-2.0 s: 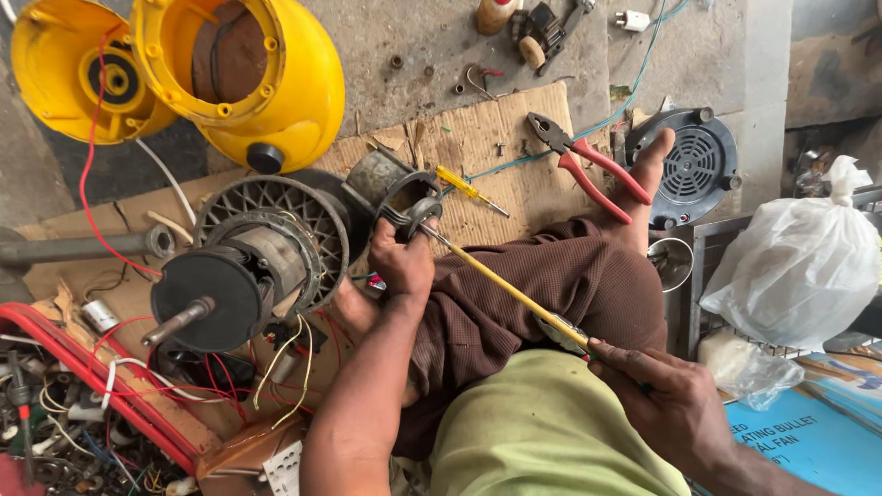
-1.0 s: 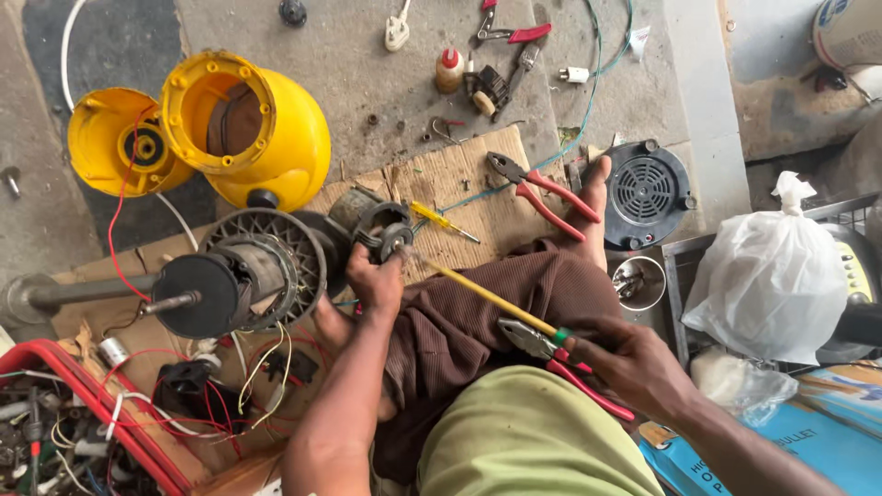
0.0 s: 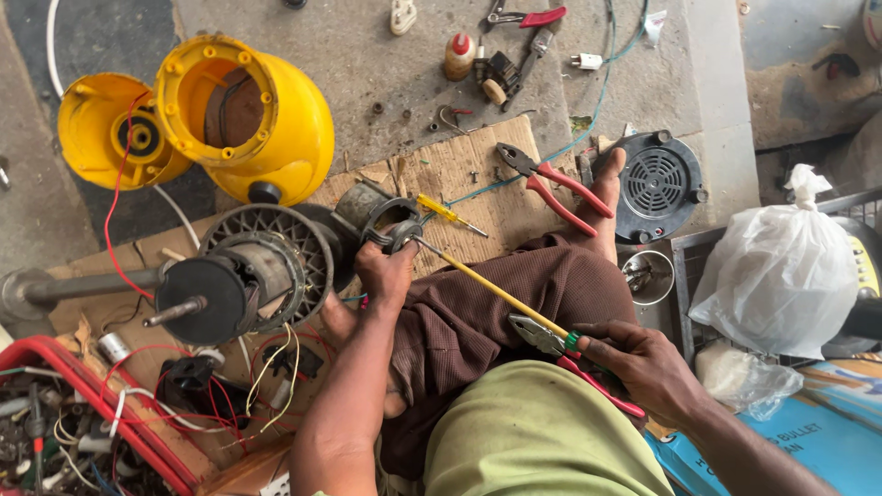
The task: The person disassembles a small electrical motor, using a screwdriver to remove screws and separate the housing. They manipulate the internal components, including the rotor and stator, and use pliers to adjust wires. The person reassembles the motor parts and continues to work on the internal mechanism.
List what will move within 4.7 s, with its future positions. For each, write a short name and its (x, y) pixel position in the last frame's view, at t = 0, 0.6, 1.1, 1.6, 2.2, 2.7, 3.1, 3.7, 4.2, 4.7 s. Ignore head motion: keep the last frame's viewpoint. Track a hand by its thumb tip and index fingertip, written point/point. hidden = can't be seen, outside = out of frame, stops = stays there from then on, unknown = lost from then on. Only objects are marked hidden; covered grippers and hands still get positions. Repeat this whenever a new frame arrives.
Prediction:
long yellow screwdriver with green handle: (526, 310) (543, 298) (535, 297) (534, 294) (534, 304) (538, 314) (529, 311) (525, 317) (524, 318) (536, 317)
grey cylindrical metal motor housing: (378, 216) (388, 212) (392, 213) (389, 212) (394, 210) (400, 213) (396, 208) (385, 199) (396, 213) (392, 212)
left hand: (413, 239)/(405, 226) (426, 234)/(408, 227) (437, 233)/(418, 226) (436, 228)/(415, 225) (437, 230)/(415, 230) (443, 234)/(420, 232) (436, 228)/(416, 225) stops
right hand: (586, 345)/(575, 343) (597, 325)/(594, 330) (590, 349)/(571, 317) (585, 339)/(576, 309) (583, 332)/(574, 327) (584, 355)/(574, 331) (576, 362)/(569, 334) (586, 349)/(567, 354) (577, 370)/(571, 338) (590, 365)/(576, 336)

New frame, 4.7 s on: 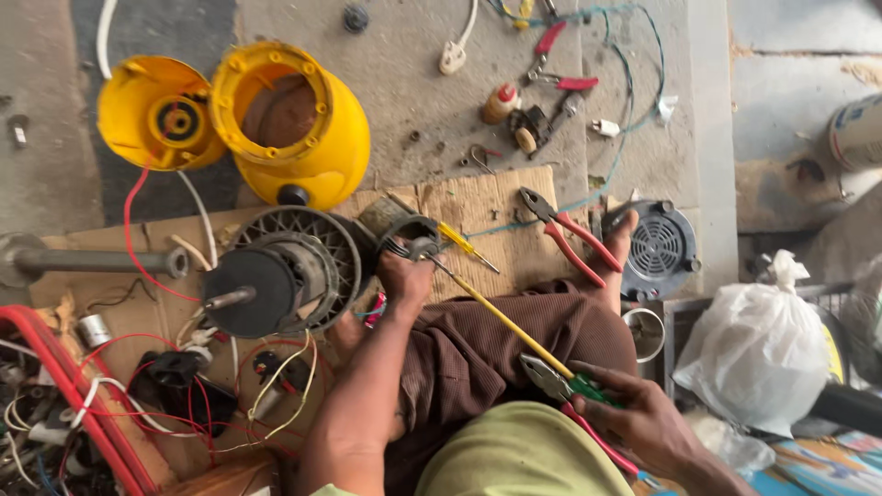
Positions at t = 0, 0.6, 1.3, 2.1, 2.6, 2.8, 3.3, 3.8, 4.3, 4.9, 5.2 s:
long yellow screwdriver with green handle: (531, 343) (520, 340) (524, 343) (522, 361) (530, 347) (516, 336) (523, 349) (523, 337) (525, 351) (520, 360) (597, 369)
left hand: (438, 251)/(414, 241) (425, 246)/(412, 245) (428, 252)/(416, 244) (439, 264)/(422, 256) (429, 261)/(417, 252) (436, 256)/(422, 250) (429, 259)/(415, 250) (428, 260)/(416, 254) (426, 260)/(414, 251) (421, 266)/(408, 256) (446, 286)/(427, 275)
right hand: (579, 394)/(566, 366) (588, 380)/(566, 374) (581, 385)/(567, 390) (573, 395)/(557, 390) (584, 408)/(583, 375) (564, 393)/(565, 369) (571, 401)/(562, 375) (574, 375)/(558, 370) (569, 409)/(567, 378) (574, 399)/(555, 390) (645, 427)/(622, 406)

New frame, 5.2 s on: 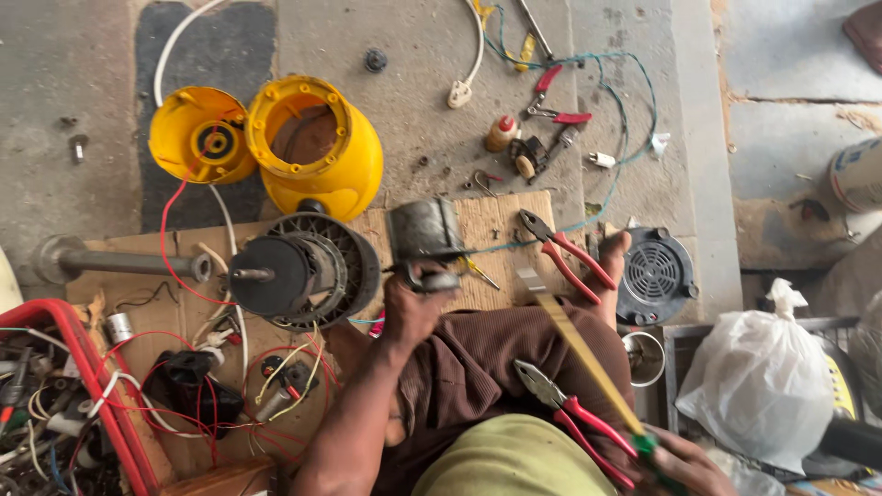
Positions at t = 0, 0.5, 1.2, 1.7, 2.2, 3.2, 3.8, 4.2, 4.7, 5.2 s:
long yellow screwdriver with green handle: (606, 386) (611, 211) (639, 177) (697, 161) (679, 163) (577, 326) (558, 335) stops
grey cylindrical metal motor housing: (425, 240) (521, 308) (537, 290) (556, 276) (557, 292) (421, 238) (427, 232) stops
left hand: (459, 289)/(442, 277) (522, 373)/(523, 339) (527, 346)/(530, 331) (507, 360)/(499, 334) (494, 347)/(468, 289) (443, 253)/(435, 250) (452, 256)/(450, 247) stops
right hand: (654, 445)/(632, 426) (632, 333)/(614, 286) (601, 333)/(622, 266) (632, 270)/(659, 231) (650, 273)/(648, 223) (635, 378)/(625, 350) (613, 385)/(608, 363) (617, 381)/(613, 362) (613, 368)/(607, 383) (602, 383)/(602, 358)

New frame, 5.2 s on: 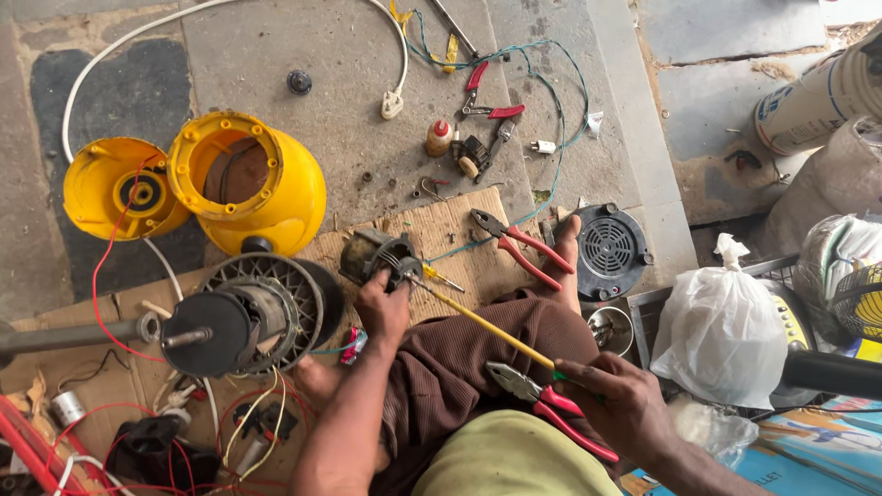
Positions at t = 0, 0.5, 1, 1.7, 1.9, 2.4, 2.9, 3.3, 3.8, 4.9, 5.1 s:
long yellow screwdriver with green handle: (521, 347) (506, 347) (504, 354) (507, 353) (506, 353) (508, 351) (514, 356) (497, 362) (496, 352) (503, 364) (501, 365)
grey cylindrical metal motor housing: (379, 260) (375, 262) (379, 258) (369, 264) (365, 266) (369, 267) (370, 268) (368, 268) (373, 270) (366, 268) (369, 276)
right hand: (566, 387)/(562, 361) (562, 404)/(550, 373) (563, 397)/(545, 383) (560, 402)/(552, 375) (569, 413)/(557, 371) (575, 404)/(556, 373) (577, 401)/(561, 377) (562, 396)/(544, 381) (559, 412)/(545, 376) (564, 391)/(547, 398) (560, 410)/(545, 383)

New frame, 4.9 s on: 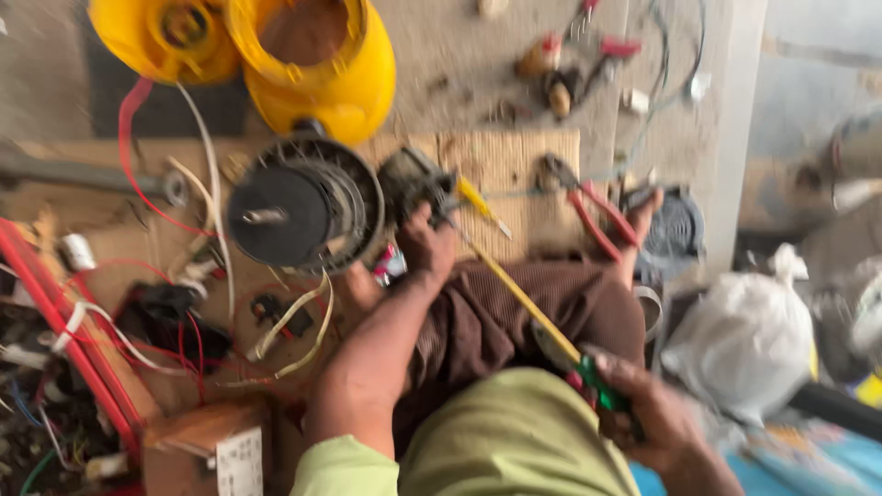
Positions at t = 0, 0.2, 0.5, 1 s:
right hand: (606, 364)/(583, 366) (594, 380)/(582, 351) (589, 383)/(586, 355) (592, 385)/(593, 349)

